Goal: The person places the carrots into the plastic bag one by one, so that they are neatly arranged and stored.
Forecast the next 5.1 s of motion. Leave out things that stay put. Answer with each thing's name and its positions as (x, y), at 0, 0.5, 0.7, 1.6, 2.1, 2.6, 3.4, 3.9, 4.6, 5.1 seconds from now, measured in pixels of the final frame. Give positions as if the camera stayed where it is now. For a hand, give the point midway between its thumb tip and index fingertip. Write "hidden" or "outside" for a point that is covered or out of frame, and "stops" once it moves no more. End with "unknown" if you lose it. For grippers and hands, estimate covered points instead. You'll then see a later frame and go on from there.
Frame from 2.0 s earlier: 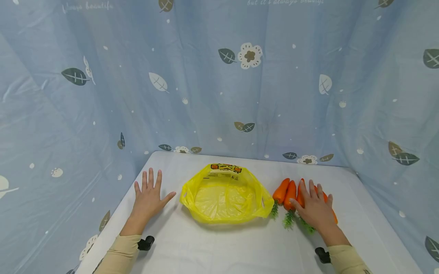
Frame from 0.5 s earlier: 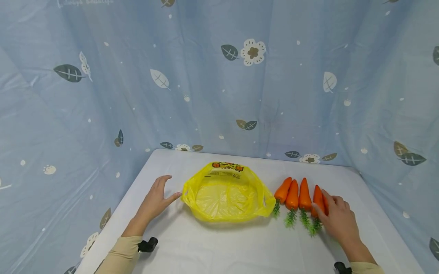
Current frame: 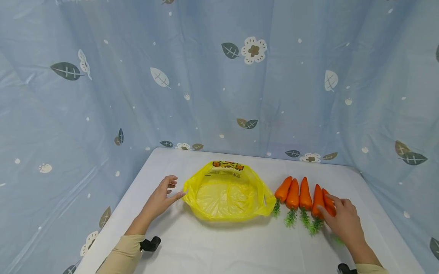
left hand: (179, 187) (180, 189) (180, 189) (189, 186) (191, 189) stops
right hand: (324, 204) (327, 209) (327, 211) (328, 212) (327, 212) (328, 212) (330, 211) (333, 210) (333, 206) (330, 205)

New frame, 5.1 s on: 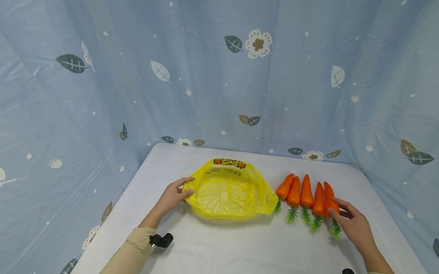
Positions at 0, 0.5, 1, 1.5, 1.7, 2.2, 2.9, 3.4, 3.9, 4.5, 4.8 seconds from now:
orange carrot with green top: (331, 202) (329, 201) (325, 200) (322, 199) (321, 200) (317, 199) (311, 199) (305, 199) (300, 198) (292, 196) (289, 195)
right hand: (332, 204) (329, 203) (326, 203) (324, 203) (322, 203) (318, 203) (311, 203) (307, 203) (302, 202) (295, 201) (291, 200)

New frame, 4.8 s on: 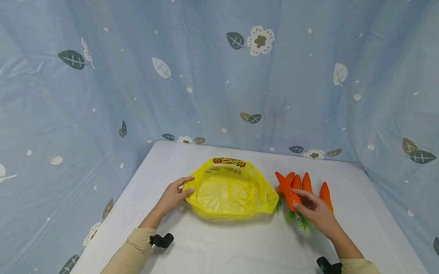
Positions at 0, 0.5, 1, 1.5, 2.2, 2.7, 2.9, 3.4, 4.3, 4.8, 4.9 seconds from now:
orange carrot with green top: (289, 193) (282, 191) (278, 190) (273, 190) (265, 190) (258, 190) (256, 190) (252, 189) (244, 184) (240, 183) (239, 183)
right hand: (292, 198) (285, 196) (282, 196) (278, 197) (269, 196) (260, 196) (258, 196) (252, 194) (243, 187) (240, 185) (239, 185)

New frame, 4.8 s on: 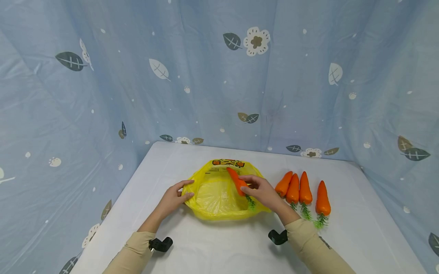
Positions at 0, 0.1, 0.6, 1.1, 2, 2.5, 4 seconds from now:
orange carrot with green top: (238, 183) (237, 183) (236, 182) (231, 180) (222, 183) (216, 186) (205, 192)
right hand: (238, 185) (238, 185) (235, 183) (229, 182) (220, 185) (212, 189) (199, 197)

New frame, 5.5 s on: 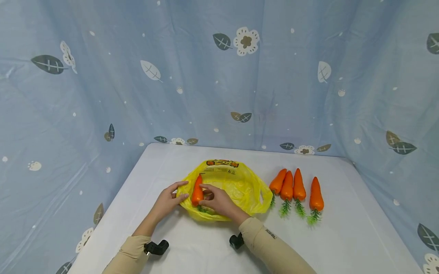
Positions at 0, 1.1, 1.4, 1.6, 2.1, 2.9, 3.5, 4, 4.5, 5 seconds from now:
right hand: (196, 195) (204, 193) (207, 192) (209, 192) (215, 189) (225, 186) (235, 185) (245, 184) (256, 183) (265, 184)

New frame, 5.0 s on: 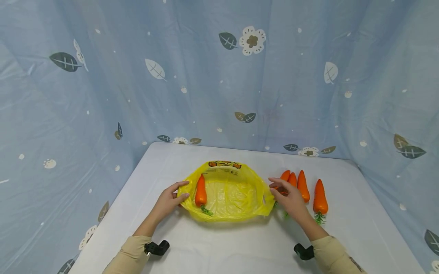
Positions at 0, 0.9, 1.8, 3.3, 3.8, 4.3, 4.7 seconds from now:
right hand: (269, 186) (291, 190) (309, 190) (319, 201) stops

